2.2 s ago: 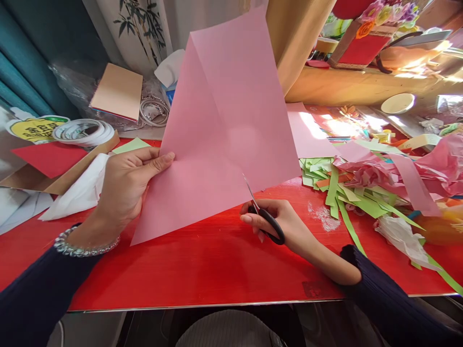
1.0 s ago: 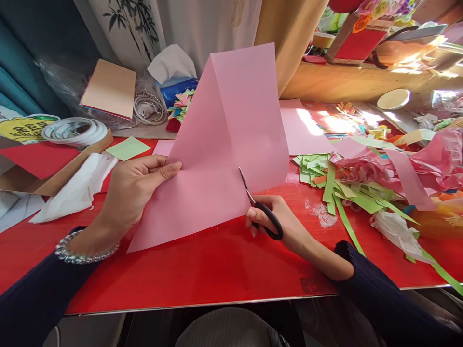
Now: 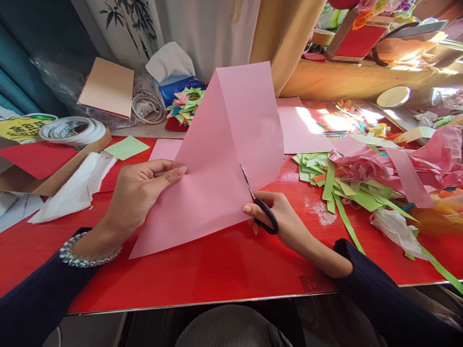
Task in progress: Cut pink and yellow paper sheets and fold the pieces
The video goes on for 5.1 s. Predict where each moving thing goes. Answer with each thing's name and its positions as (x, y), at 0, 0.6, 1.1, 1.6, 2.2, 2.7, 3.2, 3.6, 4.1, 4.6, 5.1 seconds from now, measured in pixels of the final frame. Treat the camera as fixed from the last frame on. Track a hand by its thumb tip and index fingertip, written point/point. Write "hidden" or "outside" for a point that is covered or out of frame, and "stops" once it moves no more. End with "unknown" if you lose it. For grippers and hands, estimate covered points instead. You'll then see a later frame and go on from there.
large creased pink paper sheet: (204, 180) (208, 183) (212, 189) (216, 197) (210, 209) (211, 212) (213, 219) (215, 224) (216, 231) (221, 247) (224, 253)
narrow pink paper strip: (253, 127) (262, 127) (266, 135) (272, 137) (263, 145) (265, 145) (263, 154) (265, 158) (266, 163) (271, 176) (269, 181)
left hand: (186, 170)/(183, 164) (188, 174)/(185, 166) (194, 178)/(192, 171) (199, 183)/(198, 179) (218, 170)/(221, 161) (236, 168)/(230, 169) (239, 173)/(231, 175) (242, 179)/(235, 181) (244, 185)/(237, 186) (247, 193)/(242, 195) (251, 198)/(243, 202)
right hand: (237, 208)/(258, 217) (237, 207)/(258, 215) (238, 204)/(262, 214) (241, 202)/(262, 213) (235, 210)/(260, 216) (236, 211)/(261, 218) (237, 208)/(257, 216) (238, 206)/(257, 216) (239, 205)/(259, 215) (241, 201)/(264, 213) (242, 200)/(265, 211)

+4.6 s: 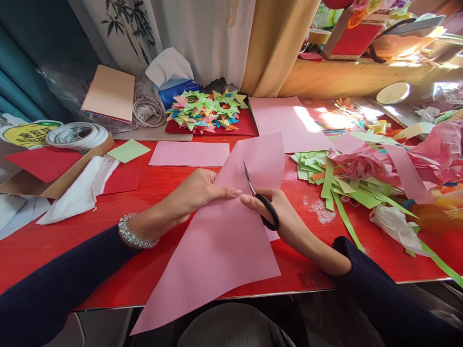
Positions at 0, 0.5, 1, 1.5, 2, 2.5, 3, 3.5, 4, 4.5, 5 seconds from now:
black-handled scissors: (258, 198) (258, 197) (262, 196) (263, 195) (278, 183) (318, 204) (320, 214) (350, 240) stops
large creased pink paper sheet: (218, 245) (221, 251) (226, 262) (229, 268) (204, 246) (196, 238) (193, 242) (179, 254) (183, 259) (193, 247) (186, 251)
narrow pink paper strip: (265, 175) (264, 180) (272, 185) (273, 189) (280, 229) stops
left hand: (244, 192)/(239, 194) (247, 197)/(240, 201) (254, 203)/(250, 206) (257, 209)/(251, 214) (239, 202)/(236, 200) (193, 253)/(197, 199) (146, 257)/(163, 230) (147, 245)/(149, 230) (139, 262)/(141, 246) (142, 269)/(166, 237) (115, 241)/(128, 224)
right hand: (238, 200)/(261, 212) (238, 199)/(262, 210) (240, 197)/(264, 210) (242, 195)/(268, 208) (262, 175)/(257, 188) (315, 216)/(315, 192) (330, 220)/(325, 213) (234, 346)/(211, 290) (211, 304)/(232, 252) (230, 234)/(206, 223) (224, 215)/(223, 181)

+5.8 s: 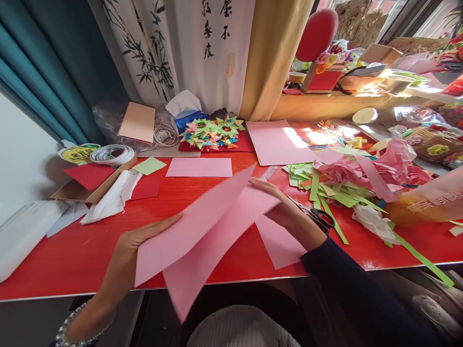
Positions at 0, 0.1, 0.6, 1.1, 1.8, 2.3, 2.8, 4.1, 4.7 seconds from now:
large creased pink paper sheet: (203, 231) (205, 216) (231, 231) (237, 236) (237, 246) (235, 244) (235, 243) (238, 255) (241, 257)
left hand: (168, 231)/(176, 216) (168, 233)/(177, 215) (215, 279)/(220, 215) (229, 199)/(229, 192) (232, 203)/(233, 202) (233, 203)/(232, 202) (234, 205)/(232, 201) (218, 187)/(220, 187) (226, 195)/(225, 199)
right hand: (251, 179)/(240, 183) (264, 167)/(240, 180) (246, 183)/(242, 188) (239, 190)/(235, 192) (241, 192)/(242, 204) (246, 187)/(249, 203) (246, 187)/(252, 203) (228, 182)/(226, 167) (218, 160)/(222, 168)

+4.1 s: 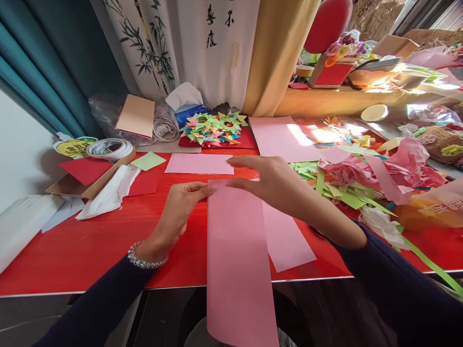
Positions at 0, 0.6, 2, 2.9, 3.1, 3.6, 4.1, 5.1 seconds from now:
large creased pink paper sheet: (239, 258) (242, 260) (237, 221) (246, 192) (248, 206) (238, 222) (237, 225) (238, 225)
left hand: (219, 185)/(221, 185) (227, 194)/(226, 198) (228, 331)/outside (215, 195)/(233, 194) (215, 194)/(234, 195) (226, 177)/(222, 183) (228, 180)/(227, 176) (229, 182)/(229, 178)
right hand: (229, 180)/(227, 165) (219, 157)/(224, 165) (220, 170)/(226, 175) (293, 130)/(253, 146) (268, 153)/(257, 154) (250, 168)/(260, 183) (251, 169)/(248, 182) (255, 167)/(266, 186)

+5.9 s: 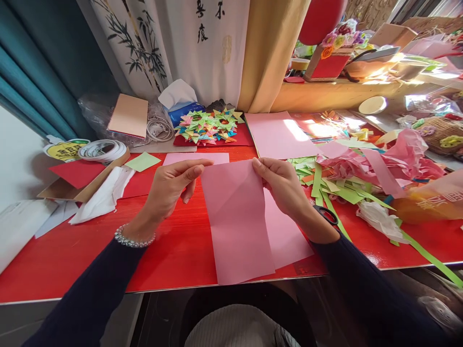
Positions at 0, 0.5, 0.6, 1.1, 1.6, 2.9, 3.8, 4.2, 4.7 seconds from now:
large creased pink paper sheet: (238, 221) (261, 229) (272, 243) (247, 230) (243, 227) (237, 223) (238, 222) (227, 206) (227, 241)
left hand: (204, 166)/(211, 162) (205, 170)/(202, 166) (209, 174)/(204, 173) (214, 179)/(211, 180) (217, 179)/(208, 178) (207, 173)/(209, 168) (218, 181)/(218, 181) (214, 183)/(212, 182) (209, 218)/(208, 222)
right hand: (252, 160)/(262, 180) (259, 144)/(258, 167) (254, 149)/(261, 172) (247, 161)/(256, 179) (247, 162)/(264, 178) (246, 164)/(256, 180) (236, 163)/(236, 149) (202, 150)/(208, 155) (204, 189)/(216, 192)

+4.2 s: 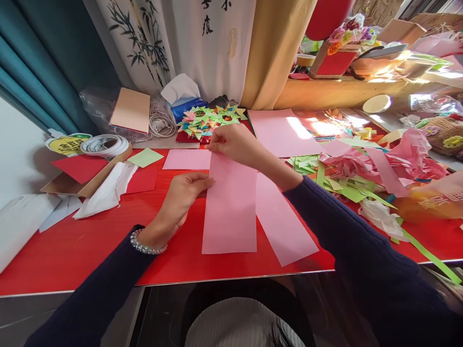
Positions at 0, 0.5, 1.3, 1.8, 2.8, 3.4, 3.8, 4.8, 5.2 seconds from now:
large creased pink paper sheet: (231, 202) (231, 237) (224, 219) (239, 217) (240, 221) (236, 223) (244, 221) (250, 226) (246, 220)
left hand: (219, 180)/(217, 178) (214, 214)/(213, 218) (222, 179)/(220, 183) (212, 166)/(211, 155) (210, 169)/(213, 162) (209, 168)/(211, 163) (214, 183)/(213, 168) (214, 194)/(203, 186) (216, 184)/(219, 166)
right hand: (207, 147)/(213, 152) (208, 186)/(221, 189) (216, 144)/(214, 143) (243, 169)/(245, 179) (248, 161)/(260, 178) (248, 165)/(249, 179) (249, 163)/(256, 178) (246, 169)/(260, 184) (253, 164)/(258, 180)

